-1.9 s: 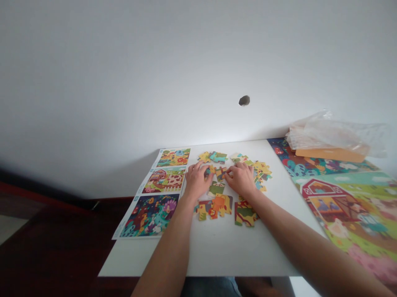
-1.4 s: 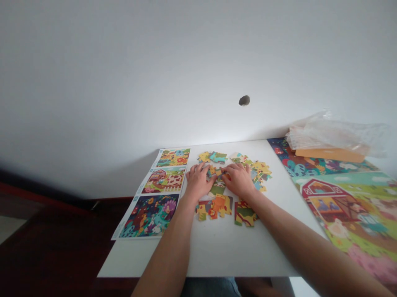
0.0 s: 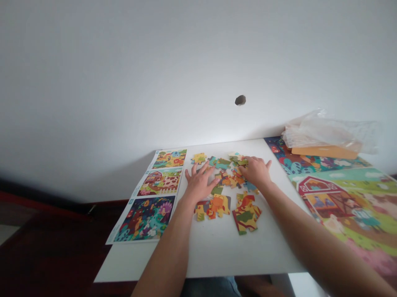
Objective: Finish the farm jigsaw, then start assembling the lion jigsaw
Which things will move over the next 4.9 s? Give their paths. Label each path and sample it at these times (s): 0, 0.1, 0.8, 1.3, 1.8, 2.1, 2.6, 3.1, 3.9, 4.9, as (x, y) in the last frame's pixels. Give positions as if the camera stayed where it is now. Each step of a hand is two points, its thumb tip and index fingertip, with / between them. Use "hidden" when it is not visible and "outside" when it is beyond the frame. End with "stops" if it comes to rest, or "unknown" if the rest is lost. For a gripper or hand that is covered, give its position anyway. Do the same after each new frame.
yellow patterned jigsaw piece: hidden hidden (250, 163) (253, 155) (247, 157) stops
left hand: (218, 180)/(215, 169) (219, 181)/(218, 171) (221, 184)/(219, 170) (220, 184)/(219, 169) (226, 191)/(233, 181) (226, 191)/(232, 182) (225, 197)/(234, 188) (224, 193)/(232, 187) (220, 186)/(221, 174) (219, 182)/(219, 171)
right hand: (241, 165)/(242, 159) (239, 166)/(239, 160) (251, 165)/(257, 161) (255, 155)/(257, 159) (238, 168)/(241, 165) (236, 170)/(243, 166) (240, 176)/(246, 172) (243, 159)/(246, 160) (243, 181)/(237, 166) outside

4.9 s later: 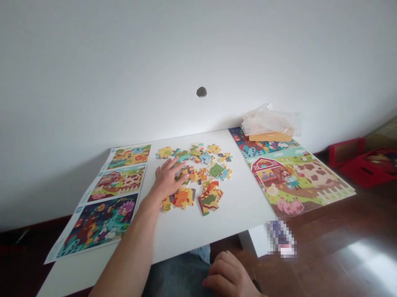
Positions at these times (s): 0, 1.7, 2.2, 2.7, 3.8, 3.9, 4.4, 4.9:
left hand: (187, 174)/(186, 164) (185, 173)/(184, 164) (185, 173)/(184, 164) (185, 173)/(185, 164) (183, 172)/(183, 163) (181, 171)/(182, 163) (177, 172)/(179, 166) (177, 169)/(179, 164)

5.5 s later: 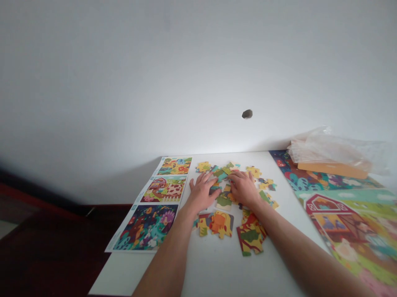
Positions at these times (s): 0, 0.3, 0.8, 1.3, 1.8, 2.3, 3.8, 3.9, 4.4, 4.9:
left hand: (218, 189)/(219, 180) (219, 191)/(220, 183) (221, 191)/(222, 187) (222, 194)/(224, 184) (223, 193)/(225, 185) (222, 192)/(224, 184) (220, 194)/(222, 185) (221, 194)/(224, 183) (220, 192)/(220, 183) (221, 197)/(221, 183)
right hand: (233, 182)/(227, 178) (231, 184)/(226, 177) (231, 183)/(228, 178) (234, 180)/(230, 176) (233, 184)/(227, 171) (229, 184)/(227, 180) (234, 186)/(225, 181) (234, 187)/(225, 181) (236, 185)/(229, 177) (238, 188)/(228, 181)

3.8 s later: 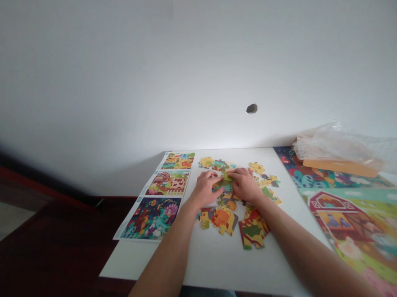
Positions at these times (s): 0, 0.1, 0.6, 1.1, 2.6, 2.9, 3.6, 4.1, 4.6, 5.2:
yellow and blue jigsaw piece: hidden hidden hidden hidden hidden hidden hidden hidden (214, 183) (209, 177)
left hand: (223, 189)/(224, 180) (223, 189)/(226, 178) (222, 187)/(223, 179) (223, 192)/(224, 179) (213, 189)/(209, 183) (210, 182)/(209, 178) (209, 185)/(216, 179) (204, 186)/(213, 181) (211, 187)/(207, 189) (207, 178)/(207, 178)
right hand: (236, 182)/(228, 176) (236, 182)/(227, 176) (239, 181)/(231, 173) (240, 184)/(230, 176) (234, 181)/(232, 179) (234, 180)/(231, 179) (224, 192)/(224, 180) (226, 196)/(225, 187) (228, 194)/(226, 181) (220, 197)/(218, 177)

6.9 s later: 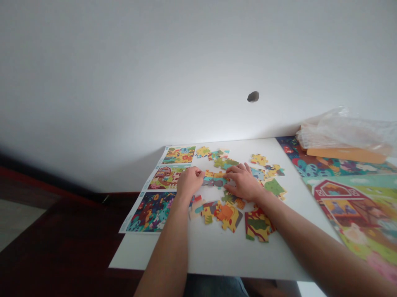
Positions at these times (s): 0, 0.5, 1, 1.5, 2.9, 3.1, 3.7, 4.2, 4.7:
green, red and yellow jigsaw section: (258, 225) (258, 225) (258, 225) (258, 225) (258, 225) (258, 225) (258, 225) (247, 222) (243, 219)
yellow and blue jigsaw piece: (209, 175) (210, 175) (211, 175) (215, 176) (218, 173) stops
left hand: (203, 173)/(202, 175) (212, 179)/(207, 174) (214, 178)/(210, 174) (212, 176)/(211, 175) (219, 175)/(217, 171) (219, 175)/(217, 171) (217, 173)/(213, 172) stops
right hand: (225, 186)/(223, 180) (225, 186)/(223, 180) (225, 185)/(223, 180) (225, 185)/(223, 179) (225, 184)/(223, 178) (226, 181)/(224, 176) (254, 173)/(256, 175) (239, 217)/(243, 207) (269, 166)/(266, 158)

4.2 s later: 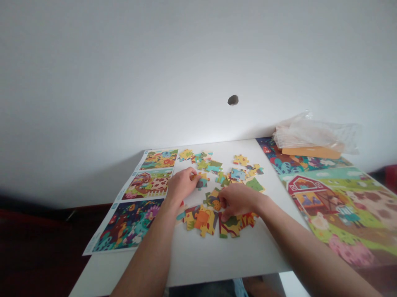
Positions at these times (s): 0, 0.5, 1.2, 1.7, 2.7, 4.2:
left hand: (199, 176)/(195, 176) (199, 176)/(196, 176) (201, 177)/(199, 176) (207, 184)/(209, 175) (207, 185)/(208, 174) (205, 180)/(211, 176)
right hand: (222, 220)/(226, 209) (250, 166)/(247, 159) (235, 167)/(236, 163) (229, 174)/(224, 169) (219, 197)/(213, 181) (219, 173)/(220, 168)

